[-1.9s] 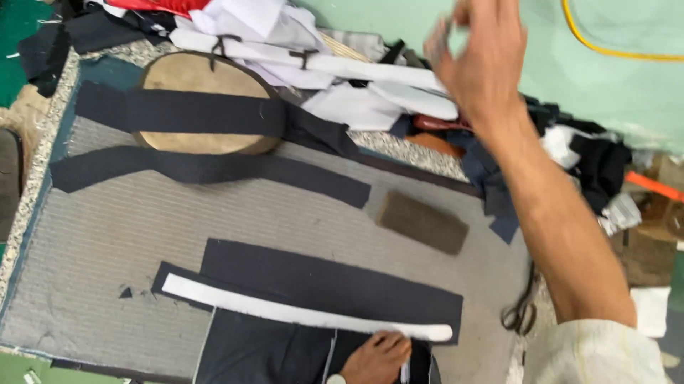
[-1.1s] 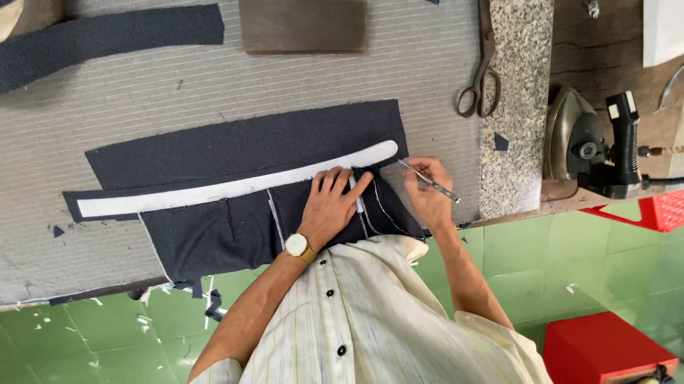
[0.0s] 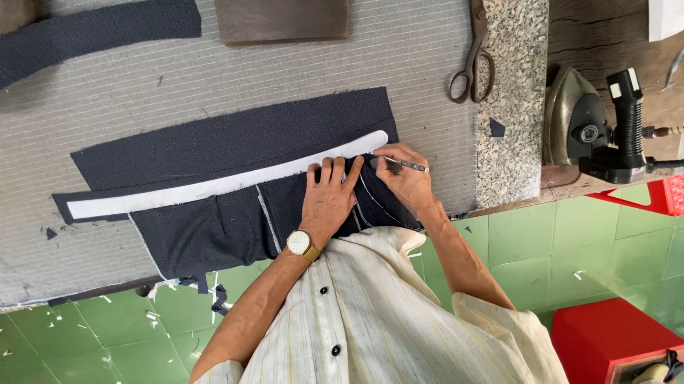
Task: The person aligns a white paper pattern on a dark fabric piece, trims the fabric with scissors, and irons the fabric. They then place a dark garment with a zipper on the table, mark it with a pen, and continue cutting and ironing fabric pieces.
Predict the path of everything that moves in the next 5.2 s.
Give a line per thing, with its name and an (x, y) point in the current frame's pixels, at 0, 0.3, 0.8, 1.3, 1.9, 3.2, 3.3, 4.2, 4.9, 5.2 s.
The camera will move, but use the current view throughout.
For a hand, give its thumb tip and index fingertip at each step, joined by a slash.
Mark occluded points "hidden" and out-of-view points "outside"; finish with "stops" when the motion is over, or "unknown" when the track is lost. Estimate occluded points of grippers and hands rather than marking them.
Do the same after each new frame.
silver pen: (401, 162) (400, 161) (401, 157) (447, 136) (379, 83) hidden hidden hidden hidden hidden
dark garment with zipper: (259, 221) (259, 222) (259, 221) (257, 222) (250, 224) (242, 232) (237, 230) (263, 222) (272, 224) (276, 221)
left hand: (350, 188)/(362, 158) (350, 189)/(361, 157) (350, 189)/(361, 157) (350, 189)/(360, 158) (344, 188)/(355, 162) (327, 191)/(330, 169) (321, 189)/(325, 172) (153, 229)/(144, 234) (143, 219)/(138, 222) (144, 218)/(136, 222)
right hand: (381, 159)/(374, 155) (381, 157)/(373, 153) (379, 154)/(373, 151) (418, 129)/(415, 124) (357, 64)/(345, 49) outside outside (364, 180)/(374, 174) (370, 170)/(380, 167) (370, 168)/(379, 163)

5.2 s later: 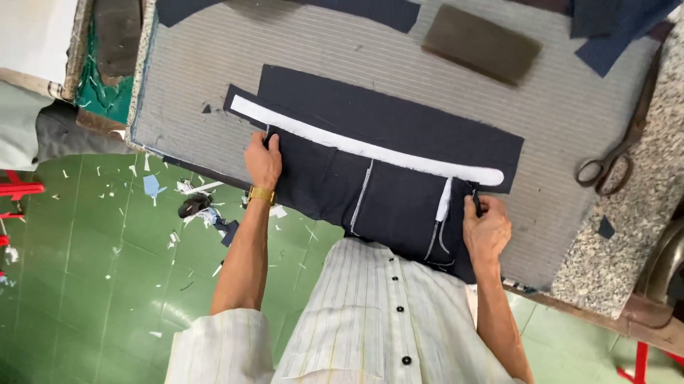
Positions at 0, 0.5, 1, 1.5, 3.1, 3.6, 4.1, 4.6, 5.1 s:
dark garment with zipper: (366, 197) (356, 198) (393, 239) outside hidden hidden outside stops
left hand: (276, 135)/(267, 136) (274, 131)/(265, 131) (352, 195)/(351, 194) outside (600, 369)/(605, 348) (505, 305)/(498, 290) (434, 286)/(427, 271) (280, 193)/(273, 187) (331, 160)/(319, 147)
right hand: (469, 200)/(479, 201) (465, 233)/(476, 236) (459, 287)/(458, 281) outside unknown

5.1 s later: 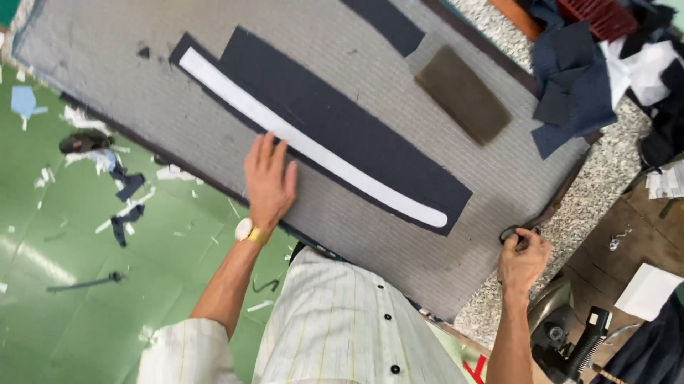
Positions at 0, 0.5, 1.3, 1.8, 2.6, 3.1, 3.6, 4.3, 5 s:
large tailor's scissors: (545, 213) (545, 213) (549, 212) (562, 256) (524, 241) (522, 241) stops
dark fabric band with white pattern strip: (305, 146) (305, 146) (305, 146) (305, 146) (315, 148) (317, 149) (321, 150) (308, 144) (307, 142)
left hand: (295, 159)/(286, 141) (325, 169)/(321, 152) (394, 218)/(394, 199) stops
right hand: (514, 237)/(518, 232) (450, 197)/(450, 176) (520, 234)/(539, 223) (573, 293)/(563, 269) (546, 274)/(536, 249) (547, 271)/(536, 246) stops

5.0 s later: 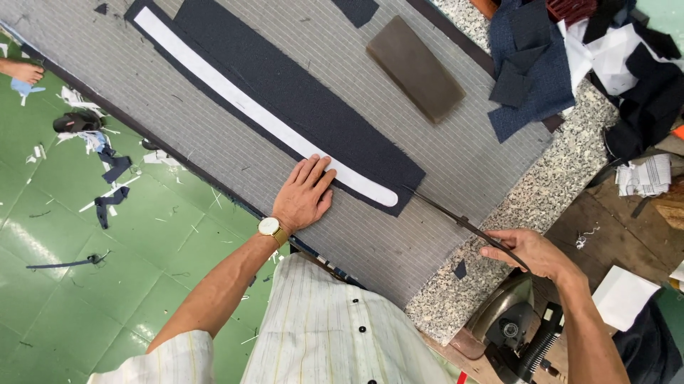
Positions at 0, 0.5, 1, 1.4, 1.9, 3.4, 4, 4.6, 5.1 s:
large tailor's scissors: (464, 222) (464, 222) (466, 222) (467, 221) (465, 219) (449, 211) (434, 203) (421, 197) (411, 193)
dark fabric band with white pattern strip: (256, 112) (256, 111) (271, 121) (272, 120) (271, 120) (273, 122) (270, 122) (262, 116) (262, 115)
left hand: (333, 191)/(335, 169) (334, 192)/(336, 169) (336, 191)/(338, 169) (336, 190)/(338, 169) (336, 189)/(337, 168) (336, 190)/(339, 170) (335, 191)/(338, 171) (318, 181)/(316, 152) (265, 149)/(256, 124)
right hand: (483, 250)/(481, 233) (484, 251)/(481, 232) (484, 249)/(482, 230) (484, 248)/(484, 229) (484, 249)/(483, 228) (466, 242)/(472, 223) (448, 236)/(459, 219) (432, 226)/(443, 210) (418, 222)/(431, 208)

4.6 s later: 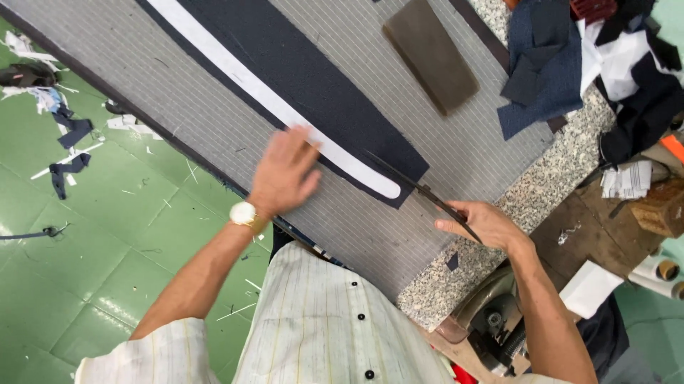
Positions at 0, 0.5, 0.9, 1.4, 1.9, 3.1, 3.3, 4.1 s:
large tailor's scissors: (423, 190) (416, 186) (402, 173) (381, 158) (356, 143) (294, 102) (282, 88) (252, 59)
dark fabric band with white pattern strip: (262, 93) (258, 88) (250, 82) (243, 78) (228, 66) (235, 79) (234, 77) (230, 76)
left hand: (320, 168)/(319, 137) (262, 130)/(253, 100) (259, 129)/(251, 100) (257, 128)/(251, 99) (256, 128)/(250, 99) (250, 128)/(245, 98) stops
right hand: (435, 222)/(443, 204) (422, 217)/(432, 202) (414, 207)/(419, 194) (387, 190)/(391, 176) (364, 175)/(373, 164) (296, 133)/(312, 141) (281, 122)/(301, 126) (253, 89)/(277, 100)

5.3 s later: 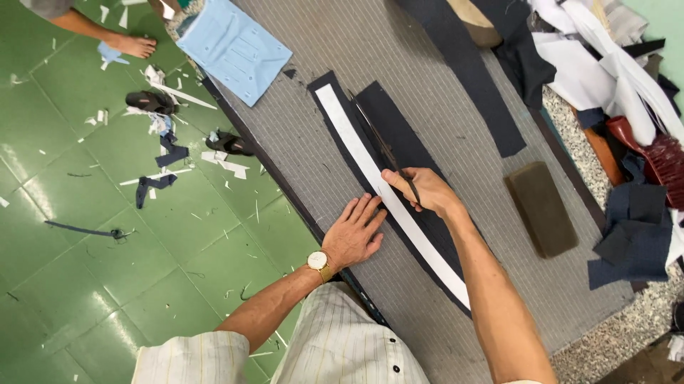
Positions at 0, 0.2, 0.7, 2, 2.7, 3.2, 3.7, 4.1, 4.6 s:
large tailor's scissors: (385, 148) (383, 147) (539, 312) hidden (559, 349) stops
dark fabric band with white pattern strip: (385, 196) (387, 197) (393, 217) (392, 203) (391, 202) (388, 203) (393, 205) (399, 211) (400, 218)
left hand: (383, 235)/(385, 212) (382, 234)/(385, 212) (382, 237)/(385, 214) (373, 179)/(379, 156) (376, 156)/(383, 130) (366, 178)/(368, 154) (332, 112)/(327, 80) (337, 108)/(328, 74) (391, 230)/(384, 241)
right hand: (382, 172)/(395, 183) (383, 176)/(389, 182) (513, 319)/(520, 311) unknown

